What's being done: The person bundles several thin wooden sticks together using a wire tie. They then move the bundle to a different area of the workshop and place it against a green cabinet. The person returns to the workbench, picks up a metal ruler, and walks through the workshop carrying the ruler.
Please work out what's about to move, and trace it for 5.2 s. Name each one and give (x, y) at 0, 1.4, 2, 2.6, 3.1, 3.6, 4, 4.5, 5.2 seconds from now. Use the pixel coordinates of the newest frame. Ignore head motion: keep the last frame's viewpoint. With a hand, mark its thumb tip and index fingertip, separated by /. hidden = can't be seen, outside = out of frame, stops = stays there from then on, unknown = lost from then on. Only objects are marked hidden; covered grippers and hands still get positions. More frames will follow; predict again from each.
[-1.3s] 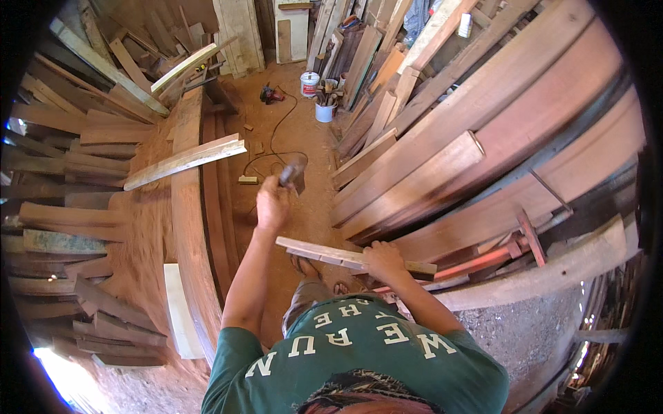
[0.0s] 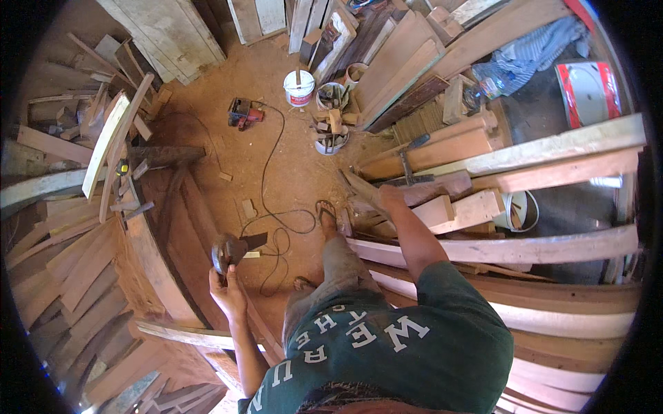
bundle of wooden boards: (368, 194) (366, 171) (370, 91) outside outside (389, 6) (389, 20) (391, 13) (385, 8)
dark-handled hand saw: (232, 250) (216, 174) (204, 116) (223, 79) (231, 78) (226, 83) (226, 84) (235, 78) (297, 71)
left hand: (231, 265)/(229, 269) (208, 171)/(206, 172) (191, 104)/(189, 102) (219, 53)/(217, 54) (228, 52)/(226, 52) (226, 57)/(224, 57) (226, 60)/(224, 61) (236, 52)/(235, 51) (294, 38)/(300, 30)
right hand: (379, 199)/(382, 195) (378, 168)/(388, 165) (403, 96)/(406, 85) outside outside (410, 9)/(410, 10) (403, 23)/(405, 26) (405, 18)/(407, 20) (311, 49)/(311, 43)

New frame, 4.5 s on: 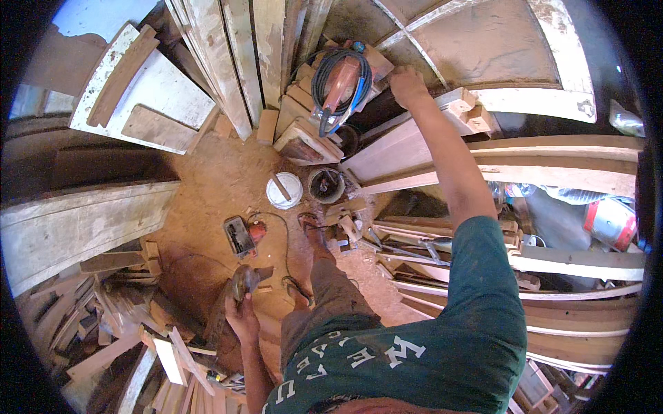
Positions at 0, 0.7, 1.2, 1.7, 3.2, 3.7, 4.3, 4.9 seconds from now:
bundle of wooden boards: (379, 95) (379, 109) hidden hidden hidden hidden hidden hidden
dark-handled hand saw: (248, 279) (304, 239) (384, 245) (404, 286) (367, 165) (358, 170) stops
left hand: (248, 295)/(242, 290) (300, 255)/(297, 238) (270, 292)/(265, 279) (256, 300)/(252, 290) (252, 306)/(251, 302) (261, 290)/(259, 285) (277, 304)/(276, 301) (301, 315)/(294, 311)
right hand: (396, 86)/(396, 83) (326, 254)/(317, 237) (389, 261)/(398, 254) (412, 302)/(418, 298) (383, 184)/(391, 174) (351, 284)/(354, 281) (504, 170)/(524, 173) (526, 184)/(537, 193)

